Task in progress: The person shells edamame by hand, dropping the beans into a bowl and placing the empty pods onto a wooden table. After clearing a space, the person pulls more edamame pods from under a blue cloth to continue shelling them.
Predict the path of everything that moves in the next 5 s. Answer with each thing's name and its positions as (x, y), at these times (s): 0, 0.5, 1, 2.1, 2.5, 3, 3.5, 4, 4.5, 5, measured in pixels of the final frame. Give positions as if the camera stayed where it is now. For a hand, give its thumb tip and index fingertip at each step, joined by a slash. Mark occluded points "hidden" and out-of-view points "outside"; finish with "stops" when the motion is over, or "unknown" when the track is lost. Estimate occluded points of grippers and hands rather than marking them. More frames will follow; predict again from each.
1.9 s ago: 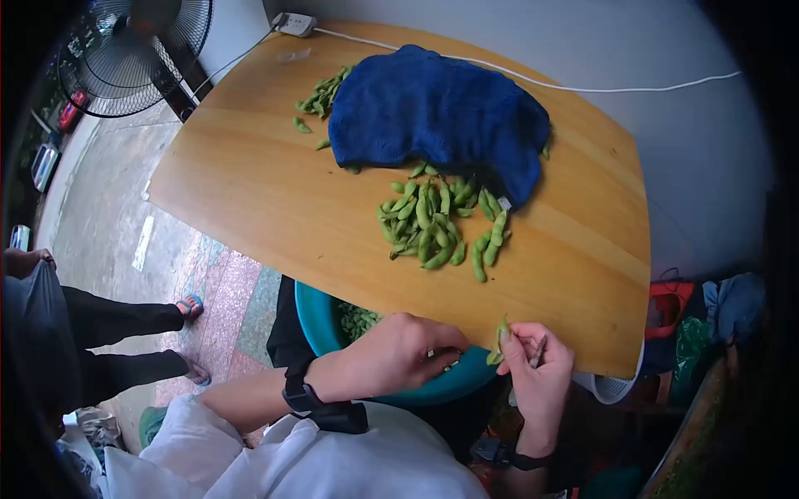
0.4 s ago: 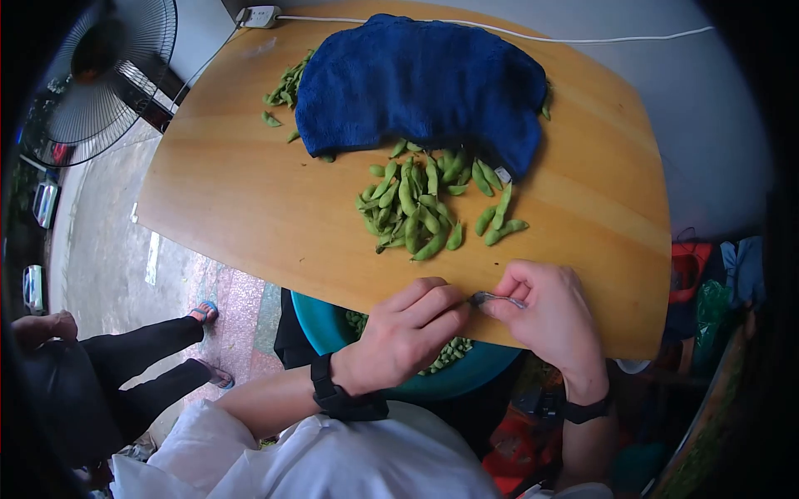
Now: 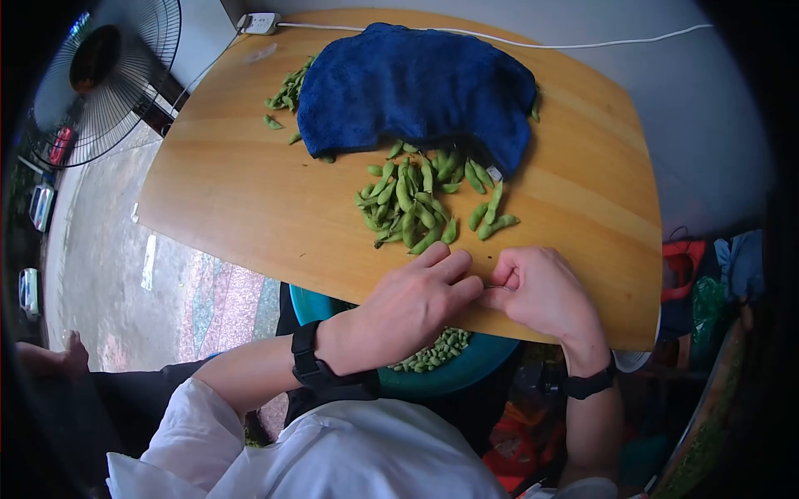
small metal blade: (494, 287) (491, 293) (492, 298) (607, 355) (503, 293) (499, 291) (491, 290) (492, 291) (486, 289) (495, 284)
green edamame pod: (459, 297) (457, 300) (469, 322) hidden hidden hidden hidden hidden hidden hidden
short green edamame pod: (449, 231) (449, 231) (449, 231) (448, 239) (465, 289) (465, 290) (464, 291) (467, 293) (465, 293) (466, 301)
left hand: (450, 305)/(466, 297) (440, 325)/(446, 311) (448, 324)/(461, 301) (448, 293)/(461, 273) (451, 303)/(462, 282) (448, 302)/(456, 284) (439, 313)/(453, 291) (444, 312)/(458, 292) (456, 308)/(456, 294) (442, 312)/(446, 298)
right hand: (482, 297)/(499, 292) (482, 306)/(497, 294) (460, 309)/(479, 298) (589, 359)/(598, 342) (488, 290)/(499, 289) (483, 292)/(495, 289) (484, 296)/(496, 295) (486, 298)/(499, 293) (484, 300)/(499, 295) (469, 292)/(481, 286)

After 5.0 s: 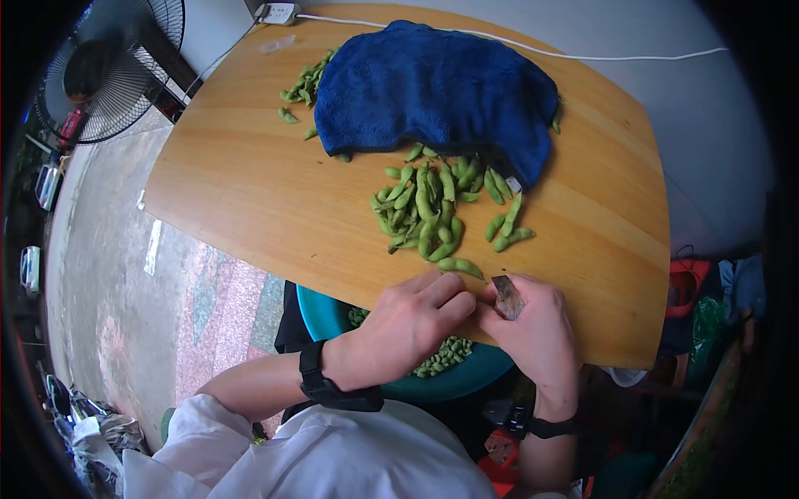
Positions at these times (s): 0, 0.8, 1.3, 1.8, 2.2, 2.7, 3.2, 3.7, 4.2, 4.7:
small metal blade: (507, 297) (565, 344) (499, 300) (483, 294) (487, 305) (504, 306) (490, 312) (504, 323) (602, 388) (493, 317)
green edamame pod: (461, 266) (467, 289) (470, 304) (471, 298) (467, 309) (461, 323) (462, 324) (463, 323) hidden hidden
green edamame pod: (427, 240) (427, 240) (427, 240) (427, 240) (427, 240) (427, 240) (427, 240) (427, 240) (436, 278) (443, 315)
left hand: (452, 322)/(458, 308) (437, 332)/(466, 305) (461, 319)/(466, 292) (458, 319)/(462, 297) (458, 322)/(465, 303) (449, 325)/(449, 308) (443, 327)/(454, 304) (425, 350)/(434, 336) (415, 271)/(431, 251) (428, 334)/(438, 319)
right hand: (480, 304)/(493, 298) (559, 344)/(558, 330) (490, 302)/(496, 294) (487, 297)/(503, 297) (488, 302)/(501, 298) (478, 318)/(489, 309) (467, 319)/(481, 308) (479, 326)/(492, 323) (584, 403)/(597, 387) (481, 319)/(485, 309)

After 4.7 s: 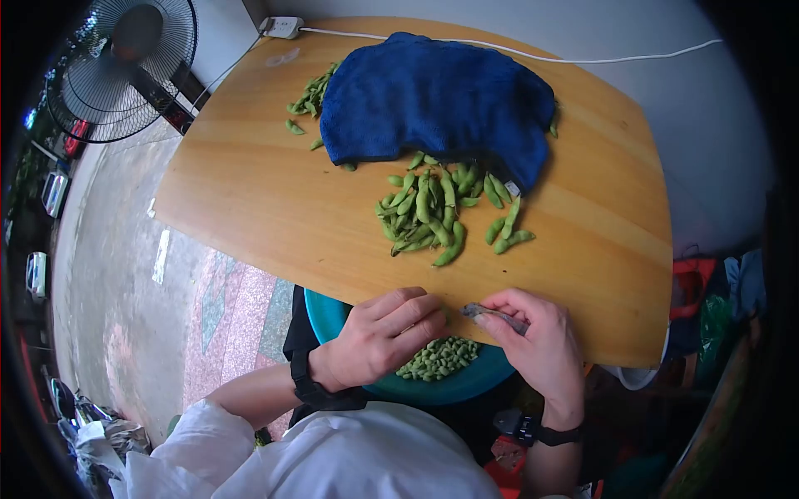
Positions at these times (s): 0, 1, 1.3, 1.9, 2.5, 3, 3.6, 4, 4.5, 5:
small metal blade: (494, 317) (473, 305) (474, 305) (474, 308) (496, 324) (496, 327) (607, 388) (522, 326) (498, 307) hidden
green edamame pod: (446, 316) hidden hidden (445, 317) (439, 312) (451, 317) (578, 396) hidden hidden hidden
curved green edamame pod: (452, 247) (452, 247) (452, 247) (452, 247) (452, 247) (452, 247) (457, 235) (464, 293) (466, 306) hidden
left hand: (431, 335)/(440, 320) (435, 328)/(445, 305) (441, 327)/(446, 308) (430, 337)/(431, 320) (439, 324)/(428, 313) (447, 315)/(455, 323) (433, 286)/(450, 255) (445, 324)/(463, 303) (453, 320)/(462, 298) (462, 312)/(470, 301)
right hand: (482, 319)/(487, 310) (468, 311)/(485, 307) (470, 310)/(483, 304) (465, 314)/(481, 306) (452, 333)/(464, 326) (457, 323)/(467, 318) (591, 393)/(604, 373) (516, 324)/(519, 307) (488, 310)/(497, 302) (486, 308)/(500, 307)

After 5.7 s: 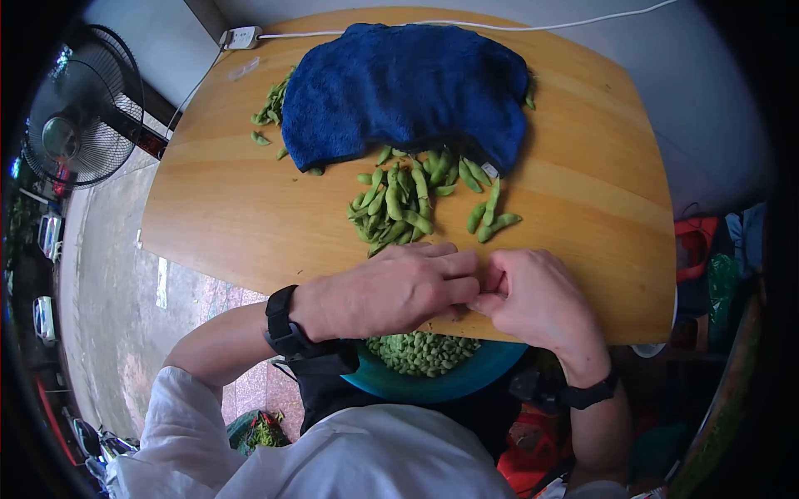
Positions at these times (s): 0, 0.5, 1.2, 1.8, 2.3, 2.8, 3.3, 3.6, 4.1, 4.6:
small metal blade: hidden (494, 287) (500, 323) (498, 333) (497, 317) (499, 314) (516, 317) (511, 316) (523, 315) (528, 318)
curved green edamame pod: hidden (451, 311) (455, 336) (456, 338) (458, 332) (461, 324) (468, 318) (472, 320) (481, 314) (483, 323)
left hand: (454, 317)/(461, 300) (418, 328)/(434, 315) (444, 306)/(442, 310) (465, 302)/(452, 313) (465, 295)/(454, 306) (467, 293)/(452, 304) (462, 293)/(461, 295) (466, 295)/(461, 297) (460, 312)/(459, 304) (466, 322)/(463, 316)
right hand: (479, 302)/(491, 296) (465, 312)/(479, 299) (455, 321)/(460, 318) (459, 321)/(473, 316) (463, 310)/(472, 308) (465, 300)/(473, 296) (472, 308)/(477, 307) (465, 313)/(471, 316) (478, 306)/(478, 303) (470, 320)/(479, 312)

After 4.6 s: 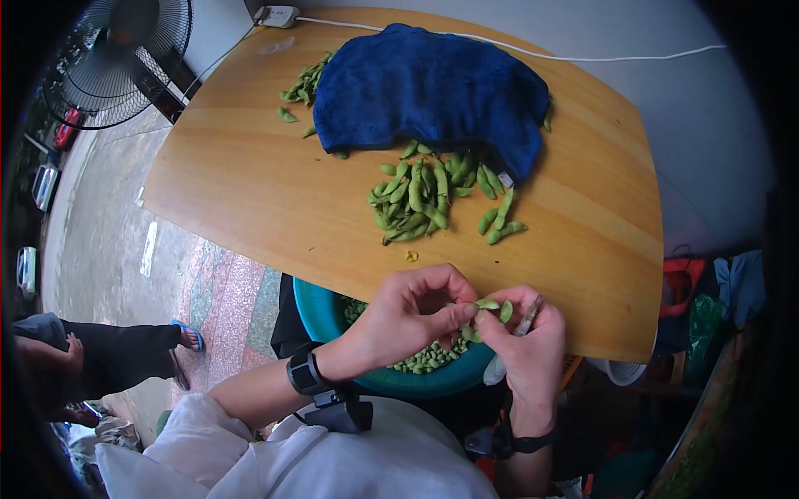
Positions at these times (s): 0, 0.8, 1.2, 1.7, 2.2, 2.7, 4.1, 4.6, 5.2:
small metal blade: (528, 317) (605, 377) (521, 320) (486, 297) (475, 290) (481, 290) (482, 300) (561, 331) (576, 357)
green edamame pod: (437, 217) hidden hidden (448, 301) (447, 296) hidden (447, 304) hidden hidden
green edamame pod: hidden hidden (408, 238) (408, 238) (408, 238) (408, 238) (408, 238) (408, 238) (434, 269)
left hand: (473, 312)/(470, 308) (432, 248)/(447, 218) (426, 326)/(453, 296) (430, 327)/(441, 302) (442, 320)/(443, 306) (449, 317)/(451, 290) (426, 330)/(438, 313) (402, 313)/(435, 278) (399, 276)/(417, 260)
right hand: (475, 314)/(483, 307) (580, 384)/(598, 364) (507, 323)/(514, 299) (469, 298)/(473, 287) (468, 293)/(483, 289) (469, 298)/(483, 290) (455, 308)/(465, 296) (537, 331)/(541, 319) (556, 371)/(572, 358)

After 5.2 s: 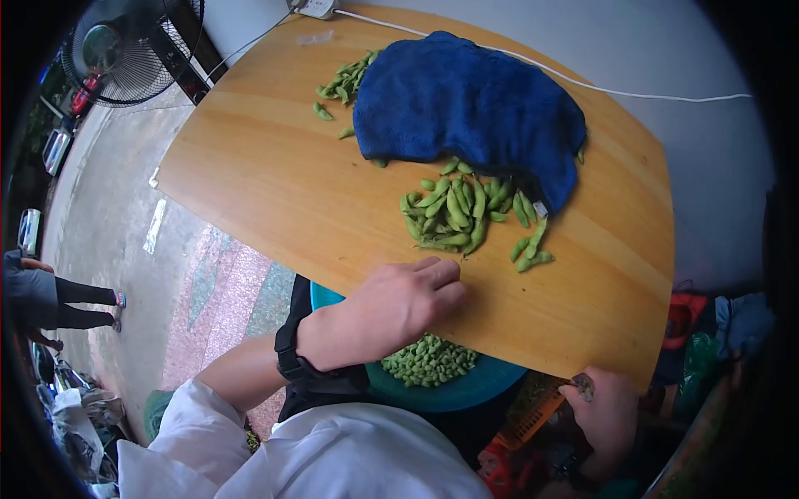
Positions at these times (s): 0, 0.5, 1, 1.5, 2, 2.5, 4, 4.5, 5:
small metal blade: (583, 385) (521, 328) (511, 319) (507, 315) (507, 323) (496, 327) (567, 372) (536, 332) (527, 327)
green edamame pod: (464, 292) (482, 320) (482, 318) (484, 312) hidden hidden hidden hidden hidden
left hand: (430, 296)/(451, 282) (463, 336)/(475, 310) (463, 336)/(475, 310) (457, 341)/(470, 328) (459, 342)/(463, 327) (459, 346)/(466, 326) (459, 317)/(455, 310) (468, 343)/(491, 316) (477, 344)/(494, 315)
right hand: (563, 397)/(579, 386) (509, 329)/(512, 315) (492, 322)/(503, 313) (494, 319)/(508, 313) (489, 332)/(509, 327) (470, 334)/(487, 327) (559, 376)/(556, 360) (520, 335)/(525, 325) (505, 329)/(512, 319)

